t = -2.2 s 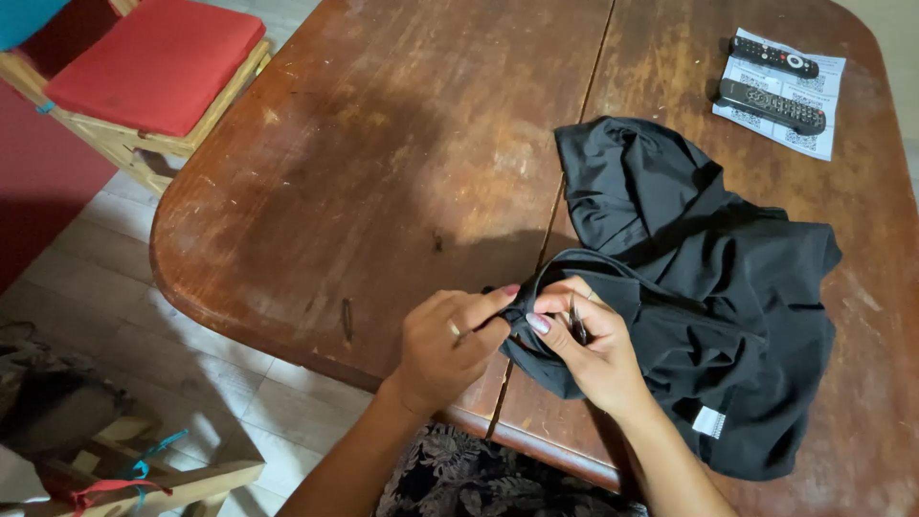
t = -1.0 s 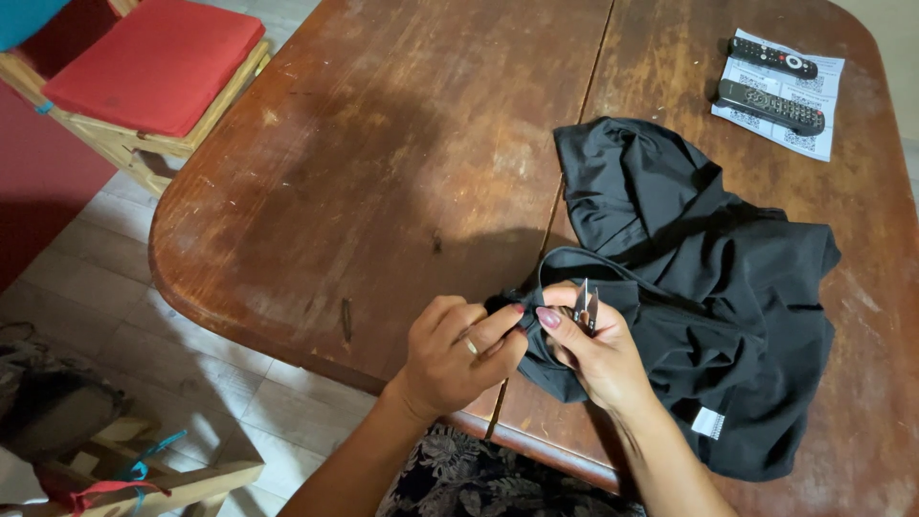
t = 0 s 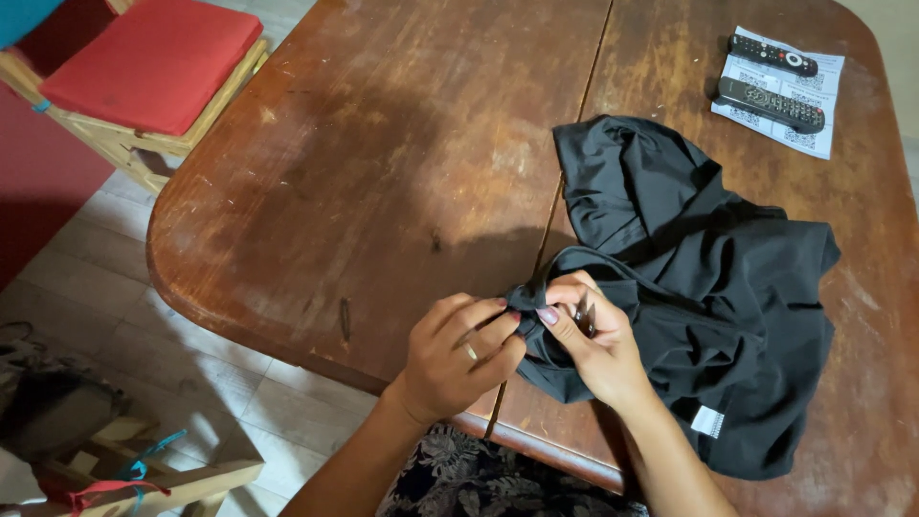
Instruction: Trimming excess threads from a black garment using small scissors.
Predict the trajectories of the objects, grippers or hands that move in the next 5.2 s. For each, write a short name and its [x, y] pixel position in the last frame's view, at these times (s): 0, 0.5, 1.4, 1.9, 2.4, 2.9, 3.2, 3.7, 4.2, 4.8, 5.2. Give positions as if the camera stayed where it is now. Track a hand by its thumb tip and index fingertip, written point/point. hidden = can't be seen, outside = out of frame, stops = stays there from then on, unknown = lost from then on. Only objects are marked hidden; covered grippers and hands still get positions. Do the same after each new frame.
small metal thread scissors: [584, 314] [580, 334] [568, 334] [562, 331] [645, 308] [611, 338] [570, 347] [584, 336] [607, 350] [604, 342] [598, 347]
left hand: [515, 337]/[518, 344] [512, 335]/[516, 341] [507, 305]/[514, 292] [502, 305]/[511, 292] [462, 296]/[468, 280] [426, 268]/[422, 261] [424, 254]/[428, 247] [431, 257]/[437, 249] [420, 239]/[429, 228] [428, 248]/[430, 229] [547, 368]/[540, 372]
right hand: [542, 309]/[537, 300] [540, 321]/[536, 318] [533, 323]/[521, 306] [525, 318]/[515, 307] [597, 295]/[591, 287] [566, 351]/[587, 327] [544, 345]/[554, 329] [565, 328]/[561, 321] [574, 349]/[585, 342] [572, 348]/[570, 332] [567, 349]/[566, 337]

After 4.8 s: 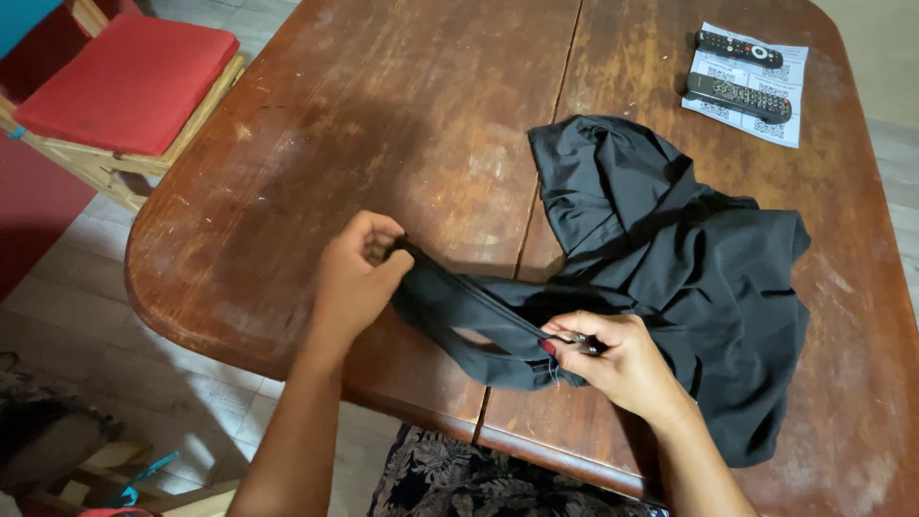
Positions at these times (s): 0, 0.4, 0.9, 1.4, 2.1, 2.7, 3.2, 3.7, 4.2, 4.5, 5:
black garment: [656, 273] [654, 271] [655, 270] [658, 272] [658, 272] [630, 253] [660, 255] [665, 254] stops
small metal thread scissors: [580, 342] [574, 347] [562, 372] [564, 376] [562, 378] [637, 310] [645, 397] [619, 405] [620, 404] stops
left hand: [401, 257]/[402, 239] [524, 370]/[518, 375] [517, 342]/[528, 364] [513, 342]/[527, 363] [519, 344]/[529, 365] [568, 336]/[575, 338] [593, 358]/[606, 355] [603, 356]/[591, 397] stops
right hand: [550, 349]/[547, 334] [544, 350]/[542, 339] [531, 375]/[538, 349] [534, 376]/[540, 351] [538, 379]/[540, 350] [613, 304]/[614, 289] [654, 389]/[608, 396] [627, 381]/[589, 402] [627, 380]/[587, 399] [627, 380]/[588, 399] [634, 380]/[592, 397]

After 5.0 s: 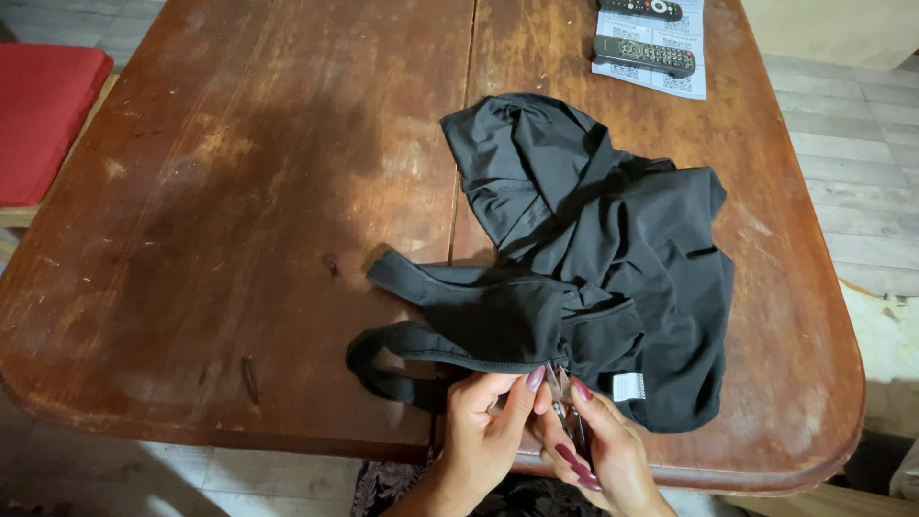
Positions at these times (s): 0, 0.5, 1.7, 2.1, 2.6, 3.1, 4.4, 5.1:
small metal thread scissors: [567, 405] [566, 405] [565, 405] [562, 404] [586, 379] [562, 364] [590, 342] [550, 413]
left hand: [538, 373]/[533, 412] [539, 371]/[534, 416] [537, 378]/[539, 414] [539, 382]/[540, 417] [504, 366]/[513, 365] [484, 361]/[489, 375] [513, 382]/[528, 368] [520, 369]/[528, 372]
right hand: [574, 382]/[535, 407] [573, 381]/[538, 407] [570, 387]/[538, 414] [564, 384]/[543, 421] [550, 387]/[553, 358] [534, 361]/[546, 349] [566, 346]/[564, 336] [557, 393]/[522, 417]

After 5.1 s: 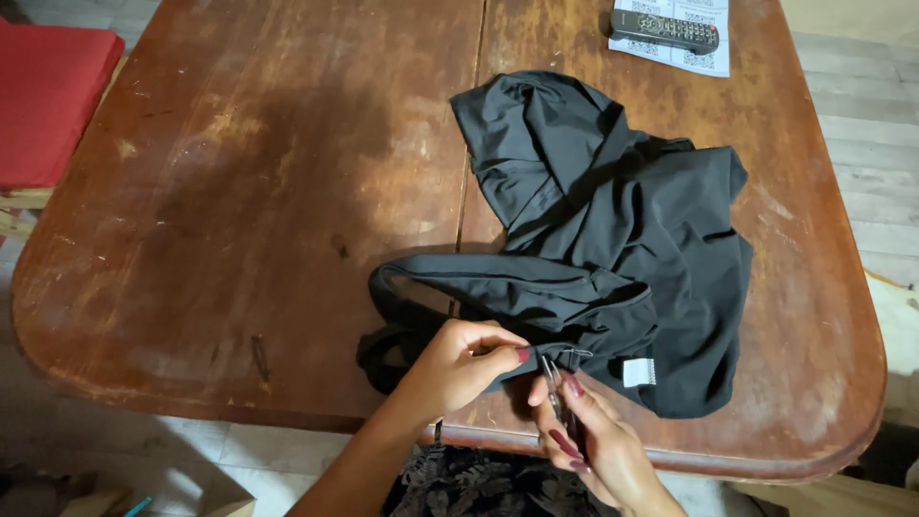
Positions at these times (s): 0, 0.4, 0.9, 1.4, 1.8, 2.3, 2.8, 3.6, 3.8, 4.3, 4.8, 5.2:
small metal thread scissors: [559, 396] [558, 397] [559, 397] [560, 395] [559, 393] [558, 393] [557, 394] [558, 393] [556, 390] [556, 392] [560, 392] [556, 376]
left hand: [528, 351]/[537, 354] [527, 354]/[537, 353] [527, 354]/[538, 354] [529, 352]/[539, 352] [530, 352]/[540, 353] [530, 351]/[540, 354] [530, 352]/[540, 355] [534, 351]/[539, 369] [533, 346]/[532, 378] [535, 348]/[524, 395] [534, 349]/[529, 386] [544, 349]/[544, 372]

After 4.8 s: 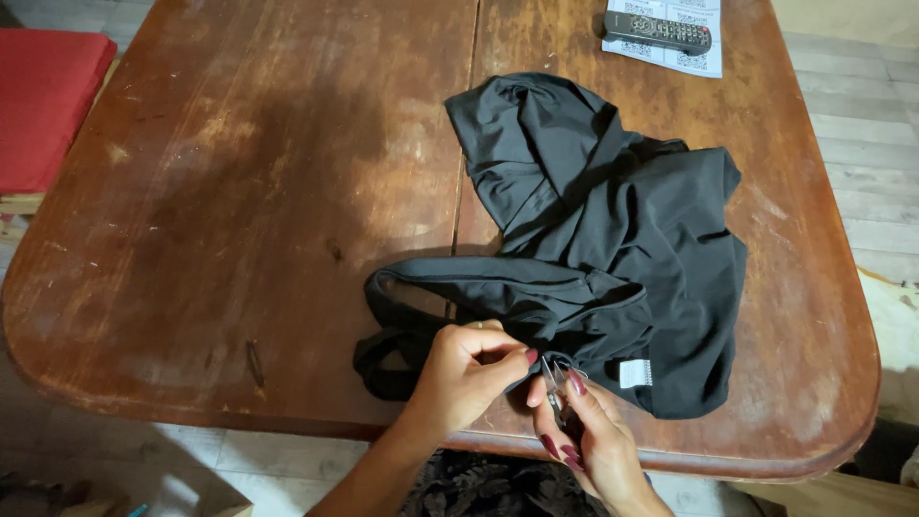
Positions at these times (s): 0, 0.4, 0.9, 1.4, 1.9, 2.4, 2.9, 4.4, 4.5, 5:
small metal thread scissors: [556, 395] [552, 379] [557, 381] [560, 376] [562, 376] [562, 380] [561, 381] [559, 378] [559, 378] [616, 375]
left hand: [530, 352]/[525, 389] [540, 353]/[539, 376] [537, 365]/[544, 373] [534, 369]/[539, 374] [536, 366]/[539, 373] [534, 371]/[540, 370] [537, 372]/[539, 375] [538, 374]/[544, 374] [537, 376]/[544, 375] [520, 378]/[521, 376]
right hand: [570, 372]/[528, 399] [559, 384]/[538, 390] [558, 394]/[548, 381] [557, 389]/[554, 376] [561, 390]/[550, 382] [564, 396]/[552, 387] [561, 397]/[552, 387] [564, 387]/[559, 387] [563, 386]/[559, 387] [627, 380]/[592, 382]

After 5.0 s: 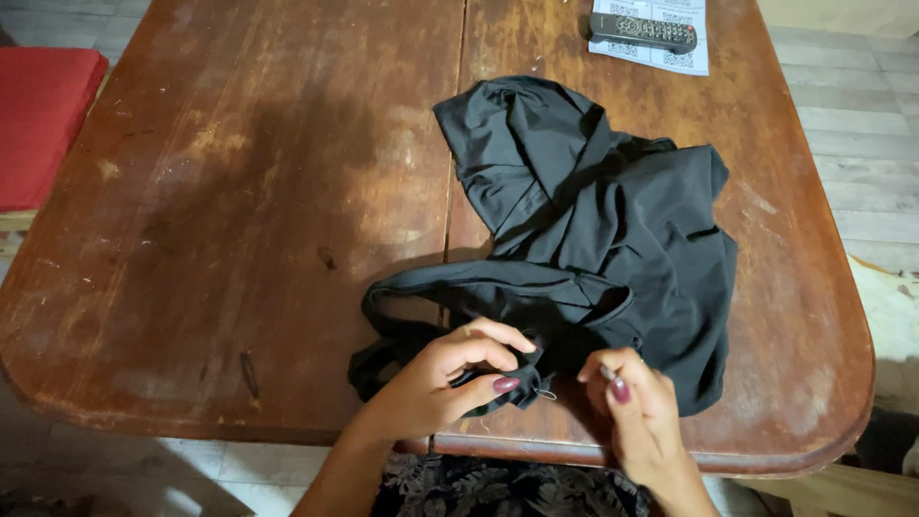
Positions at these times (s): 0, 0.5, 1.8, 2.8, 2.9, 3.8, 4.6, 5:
small metal thread scissors: [607, 375] [628, 364] [572, 386] [585, 364] [582, 373] [601, 390] [601, 345] [598, 332]
left hand: [511, 380]/[513, 379] [479, 400]/[490, 400] [465, 376]/[469, 389] [437, 344]/[446, 332] [455, 366]/[451, 354] [487, 350]/[526, 370] [494, 332]/[511, 324] [490, 337]/[514, 334]
right hand: [618, 379]/[585, 382] [644, 365]/[601, 369] [544, 408]/[544, 372] [563, 354]/[574, 337] [565, 349]/[573, 343] [575, 360]/[587, 362] [575, 344]/[581, 360] [576, 337]/[580, 356]

